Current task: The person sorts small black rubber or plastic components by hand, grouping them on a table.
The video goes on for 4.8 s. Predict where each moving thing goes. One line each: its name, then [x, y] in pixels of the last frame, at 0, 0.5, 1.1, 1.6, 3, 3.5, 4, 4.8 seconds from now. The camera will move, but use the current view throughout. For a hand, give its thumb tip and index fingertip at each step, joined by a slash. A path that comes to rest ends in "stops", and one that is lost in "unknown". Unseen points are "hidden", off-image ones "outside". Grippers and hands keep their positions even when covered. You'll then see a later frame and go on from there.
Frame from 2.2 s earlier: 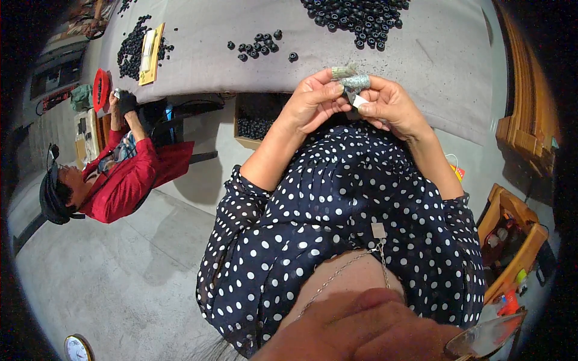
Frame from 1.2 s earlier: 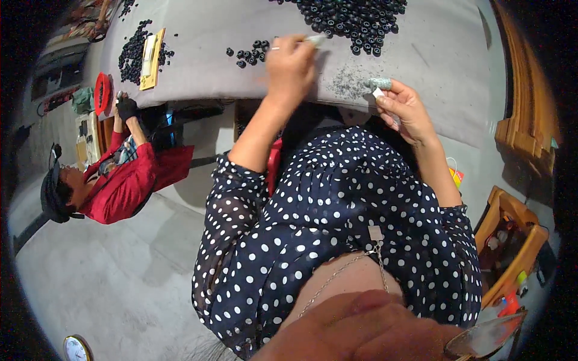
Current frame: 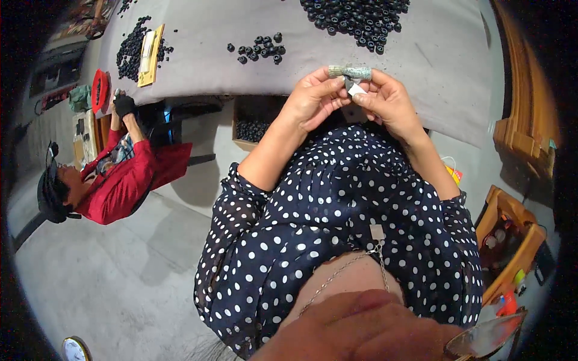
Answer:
small blade with white handle: [355, 88] [358, 93] [357, 95] [361, 92] [360, 100] [359, 101] [360, 98] [386, 89]
small black ring component: [347, 80] [350, 82] [348, 84] [353, 88] [352, 87] [350, 88] [351, 90] [293, 41]
left hand: [340, 78]/[345, 73] [339, 76]/[347, 72] [336, 81]/[348, 74] [343, 85]/[355, 75] [342, 84]/[355, 72] [342, 87]/[355, 77] [340, 87]/[352, 77] [352, 47]/[354, 41]
right hand: [357, 95]/[349, 80] [359, 98]/[351, 85] [358, 100]/[348, 88] [363, 97]/[354, 89] [361, 104]/[353, 90] [361, 104]/[351, 90] [362, 103]/[352, 92] [387, 93]/[380, 83]

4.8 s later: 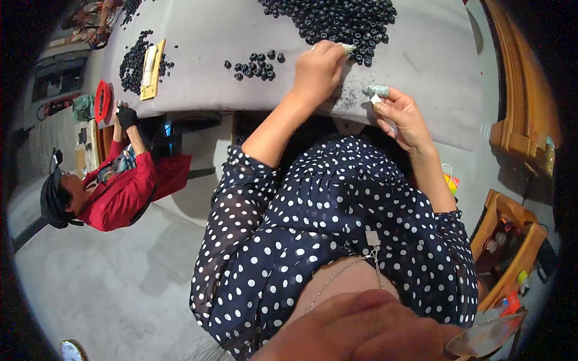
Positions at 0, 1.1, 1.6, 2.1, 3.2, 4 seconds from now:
small blade with white handle: [375, 99] [348, 109] [349, 109] [351, 112] [351, 114] [361, 104]
small black ring component: hidden [337, 98] [340, 100] [342, 101] [343, 102] [350, 108]
left hand: [341, 61]/[343, 54] [329, 93]/[340, 81] [334, 96]/[343, 84] [333, 98]/[345, 84] [334, 98]/[346, 84] [342, 103]/[351, 86]
right hand: [376, 103]/[368, 94] [350, 114]/[339, 98] [351, 112]/[342, 103] [352, 115]/[344, 105] [353, 117]/[345, 105] [356, 110]/[347, 100]

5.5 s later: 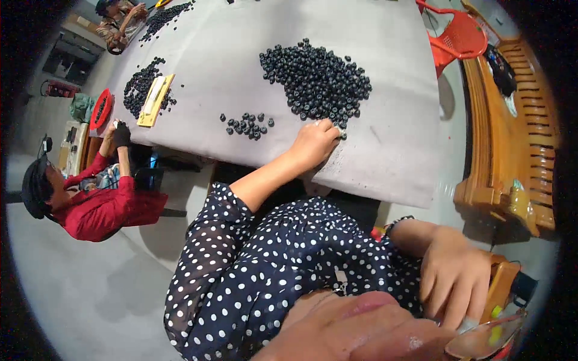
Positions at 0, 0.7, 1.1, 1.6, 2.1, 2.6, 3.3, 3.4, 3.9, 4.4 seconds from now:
small blade with white handle: hidden hidden hidden [344, 167] [300, 229] [299, 232] [334, 162] [330, 169] stops
small black ring component: hidden hidden hidden [315, 147] [313, 153] [311, 151] [308, 157] [307, 160] [315, 163] [317, 169]
left hand: [336, 142]/[335, 137] [332, 143]/[332, 137] [324, 133]/[323, 131] [310, 142]/[319, 140] [306, 148]/[314, 145] [304, 150]/[315, 144] [301, 155]/[310, 152] [300, 157]/[309, 155] [310, 162]/[316, 155] [313, 169]/[318, 164]
right hand: [479, 309]/[459, 320] [453, 338]/[440, 333] [429, 336]/[415, 324] [359, 202]/[322, 223] [310, 272]/[254, 291] [303, 269]/[265, 261] [335, 165]/[330, 169] [332, 169]/[326, 169] [324, 173]/[319, 162] [320, 176]/[321, 170]

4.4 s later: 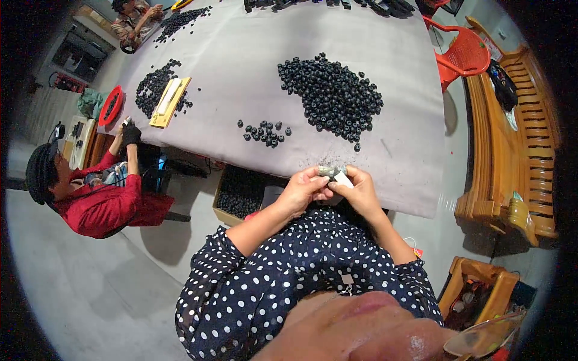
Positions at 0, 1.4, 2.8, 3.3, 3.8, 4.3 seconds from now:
small blade with white handle: [342, 179] [337, 178] [332, 187] stops
small black ring component: [331, 179] [324, 165] [323, 177] stops
left hand: [326, 179]/[332, 174] [315, 161]/[321, 163] [316, 173]/[322, 170] stops

